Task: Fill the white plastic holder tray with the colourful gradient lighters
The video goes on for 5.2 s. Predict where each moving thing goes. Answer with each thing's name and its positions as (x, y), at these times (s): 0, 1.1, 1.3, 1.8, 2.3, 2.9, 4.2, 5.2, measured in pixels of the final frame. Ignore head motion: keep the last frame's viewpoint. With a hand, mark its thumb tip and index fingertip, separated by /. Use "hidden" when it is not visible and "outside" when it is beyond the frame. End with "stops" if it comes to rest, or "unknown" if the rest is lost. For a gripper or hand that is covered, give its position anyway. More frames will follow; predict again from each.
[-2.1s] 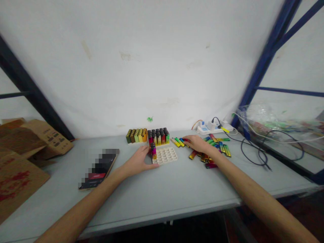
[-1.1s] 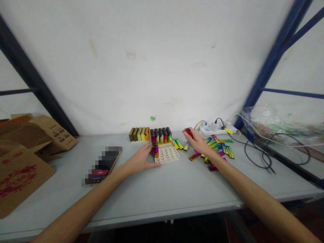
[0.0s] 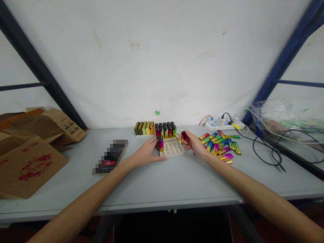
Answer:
red and gold lighter: (185, 137) (166, 146) (164, 149) stops
silver and gold lighter: (180, 138) (180, 138) (180, 138) (181, 139) (182, 140) (182, 129) (183, 141) (170, 149)
right hand: (184, 130)/(181, 140) (166, 149)/(165, 147) (164, 152)/(169, 152) (180, 138)/(179, 136) (180, 140)/(184, 141) (183, 132)/(183, 127) (180, 135)/(182, 146) (168, 148)/(169, 150)

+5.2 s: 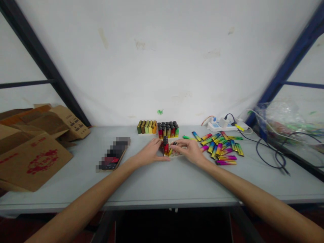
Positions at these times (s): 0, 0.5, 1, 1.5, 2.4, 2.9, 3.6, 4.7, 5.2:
red and gold lighter: hidden hidden hidden hidden hidden hidden (203, 133) (187, 139) (191, 138)
right hand: (171, 147)/(172, 149) (167, 150)/(170, 152) (165, 149)/(172, 152) (167, 148)/(173, 149) (170, 148)/(179, 149) (214, 126)/(221, 128) (201, 132)/(202, 133) (179, 139)/(182, 144) (184, 138)/(190, 144)

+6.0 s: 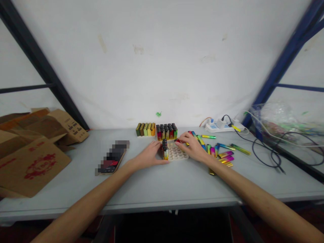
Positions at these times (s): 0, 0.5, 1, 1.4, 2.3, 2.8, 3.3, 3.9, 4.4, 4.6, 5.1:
red and gold lighter: (181, 142) (173, 145) (172, 146) (172, 145) (168, 143) (168, 143) (168, 143) (168, 143) (168, 143) (168, 143) hidden
red and gold lighter: hidden (191, 135) (191, 135) (191, 135) (192, 136) (193, 130) (192, 133) (190, 137) (182, 140) (178, 141) (173, 145)
right hand: (177, 143)/(178, 145) (174, 144)/(175, 147) (170, 146)/(169, 145) (172, 148)/(171, 146) (192, 137)/(191, 136) (190, 133)/(192, 130) unknown

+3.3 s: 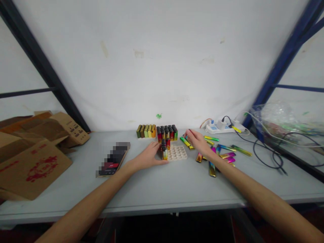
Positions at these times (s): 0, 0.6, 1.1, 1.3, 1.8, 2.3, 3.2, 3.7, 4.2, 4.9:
red and gold lighter: (192, 134) (190, 139) (182, 141) (178, 143) (173, 147) stops
blue and gold lighter: (188, 138) (188, 138) (188, 138) (188, 138) (188, 138) (188, 138) (189, 138) (189, 127) (188, 135) (192, 138)

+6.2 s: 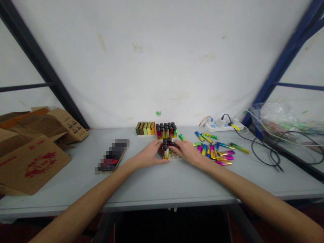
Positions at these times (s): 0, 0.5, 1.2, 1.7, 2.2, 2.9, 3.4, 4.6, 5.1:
green and gold lighter: (182, 138) (184, 137) (185, 136) (183, 133) (188, 137) (181, 139) (173, 147) (171, 150) (171, 150)
blue and gold lighter: (199, 136) (199, 136) (199, 136) (199, 136) (199, 136) (199, 136) (199, 136) (199, 133) (193, 134)
right hand: (170, 148)/(173, 149) (177, 138)/(180, 145) (186, 138)/(183, 136) (182, 133)/(182, 139) (185, 134)/(189, 142) (180, 134)/(178, 141) (173, 146)/(173, 145) (197, 135)/(196, 133) (191, 136)/(190, 136)

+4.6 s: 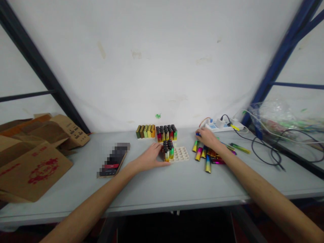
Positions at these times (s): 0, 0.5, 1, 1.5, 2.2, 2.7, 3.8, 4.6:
blue and gold lighter: (199, 134) (193, 135) (187, 135) (187, 141) (182, 146) (174, 154) (172, 155) (172, 155)
green and gold lighter: (212, 137) (212, 137) (212, 137) (212, 137) (212, 137) (212, 137) (199, 138) (194, 135)
right hand: (197, 136)/(196, 134) (191, 138)/(190, 137) (186, 129)/(185, 140) (185, 137)/(188, 145) (177, 139)/(181, 145) (172, 154)/(177, 156) (198, 141)/(195, 140) (186, 132)/(196, 140)

